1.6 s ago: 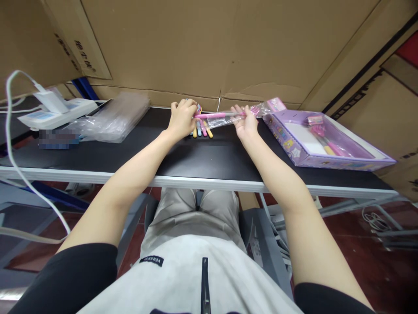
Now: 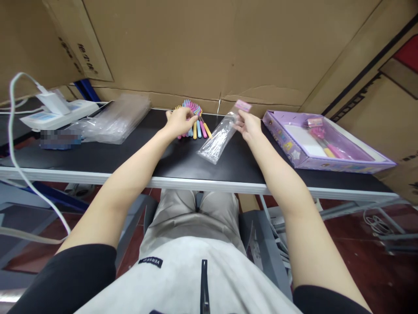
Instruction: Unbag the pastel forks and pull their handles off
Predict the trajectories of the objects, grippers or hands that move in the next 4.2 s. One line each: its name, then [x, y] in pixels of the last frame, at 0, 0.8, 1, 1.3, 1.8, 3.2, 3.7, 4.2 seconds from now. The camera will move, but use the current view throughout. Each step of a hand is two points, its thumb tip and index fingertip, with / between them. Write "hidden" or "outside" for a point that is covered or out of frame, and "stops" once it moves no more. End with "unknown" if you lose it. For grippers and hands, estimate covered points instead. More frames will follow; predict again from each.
clear plastic sleeve: [223, 133] [198, 152] [194, 153] [188, 154] [189, 153] [190, 143] [190, 143] [200, 128]
small pink label card: [243, 106] [210, 111] [208, 114] [209, 114] [208, 115] hidden hidden [252, 122]
left hand: [196, 118]/[193, 120] [204, 122]/[203, 118] [203, 123]/[203, 120] [205, 120]/[203, 121] [203, 118]/[201, 121] [192, 112]/[190, 114] [192, 110]/[190, 115] [214, 127]/[208, 113]
right hand: [237, 110]/[240, 113] [209, 119]/[215, 119] [210, 117]/[211, 114] stops

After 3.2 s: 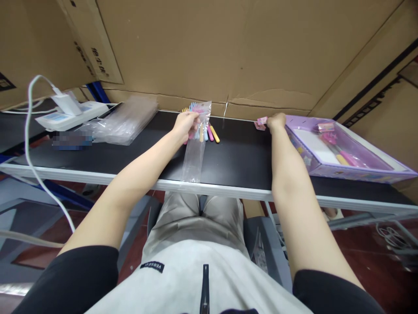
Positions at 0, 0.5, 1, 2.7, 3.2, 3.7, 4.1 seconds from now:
clear plastic sleeve: [196, 146] [195, 146] [207, 131] [128, 119] hidden hidden hidden
left hand: [199, 116]/[197, 117] [199, 114]/[197, 118] [221, 131]/[215, 116] [150, 107]/[129, 101] unknown

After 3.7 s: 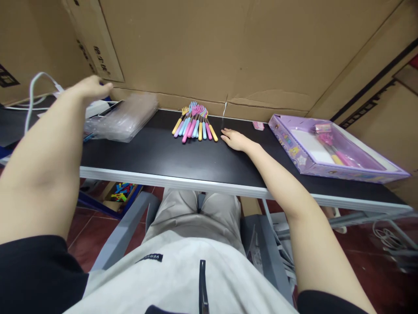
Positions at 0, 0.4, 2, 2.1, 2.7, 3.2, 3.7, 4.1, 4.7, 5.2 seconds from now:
pink fork: [335, 151] [335, 151] hidden [346, 95] [247, 115] [244, 115] [242, 117] [240, 119] [228, 110] [189, 98]
clear plastic sleeve: [333, 147] [333, 147] hidden [355, 84] [263, 109] [259, 113] [255, 117] [253, 119] [251, 115] [259, 114]
small pink label card: [323, 127] [323, 127] hidden [387, 40] [300, 90] [294, 101] [287, 109] [282, 113] [284, 114] [298, 120]
right hand: [220, 136]/[219, 130] [245, 110]/[241, 107] unknown

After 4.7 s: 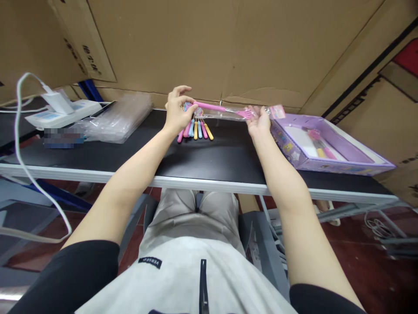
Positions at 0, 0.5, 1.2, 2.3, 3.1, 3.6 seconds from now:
pink fork: [221, 108] [182, 97] [180, 124] [159, 128] stops
clear plastic sleeve: [245, 113] [253, 112] [229, 124] [203, 153] [192, 148] [182, 129]
small pink label card: [277, 112] [290, 117] [264, 110] [208, 113] [229, 97] [254, 121]
left hand: [199, 105]/[194, 105] [178, 93]/[174, 91] [190, 121]/[190, 122] [200, 120]/[202, 122] [198, 119]/[197, 120] [181, 103]/[176, 96]
right hand: [263, 102]/[254, 102] [277, 110]/[267, 104] [247, 112]/[245, 111] [210, 116]/[210, 112] [234, 99]/[235, 99] [261, 115]/[256, 115]

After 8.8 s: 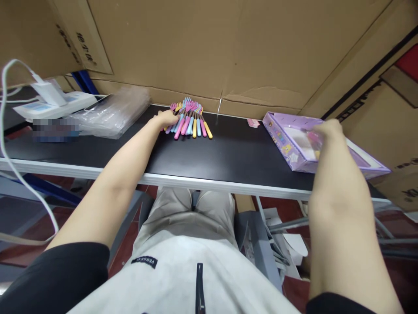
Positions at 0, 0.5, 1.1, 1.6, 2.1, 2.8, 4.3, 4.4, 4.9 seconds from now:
pink fork: hidden hidden [345, 64] [239, 114] [231, 117] [183, 86] hidden hidden hidden
clear plastic sleeve: hidden hidden [355, 57] [252, 104] [242, 113] [256, 109] [206, 156] [205, 153] [193, 154]
small pink label card: hidden hidden hidden [288, 90] [274, 108] [288, 118] [209, 113] [207, 112] [210, 115]

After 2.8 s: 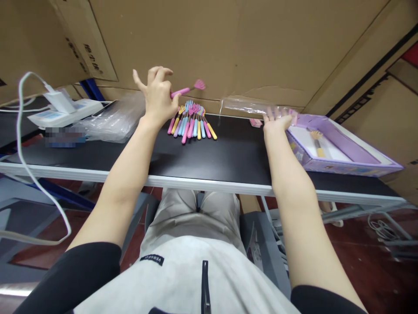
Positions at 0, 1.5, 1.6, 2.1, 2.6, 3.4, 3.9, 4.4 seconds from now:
clear plastic sleeve: [258, 109] [210, 157] [209, 155] [197, 155] [189, 156] [186, 152] [181, 155] [182, 154]
small pink label card: [291, 117] [211, 114] [209, 113] [212, 117] [210, 117] [202, 119] [211, 115] [207, 118]
left hand: [191, 95]/[185, 97] [205, 119]/[204, 123] stops
right hand: [278, 97]/[264, 101] [210, 113]/[217, 120] [212, 110]/[220, 119] [213, 115]/[214, 110] [213, 114]/[218, 116] [219, 112]/[223, 113] [216, 115]/[218, 115] [212, 121]/[215, 122]

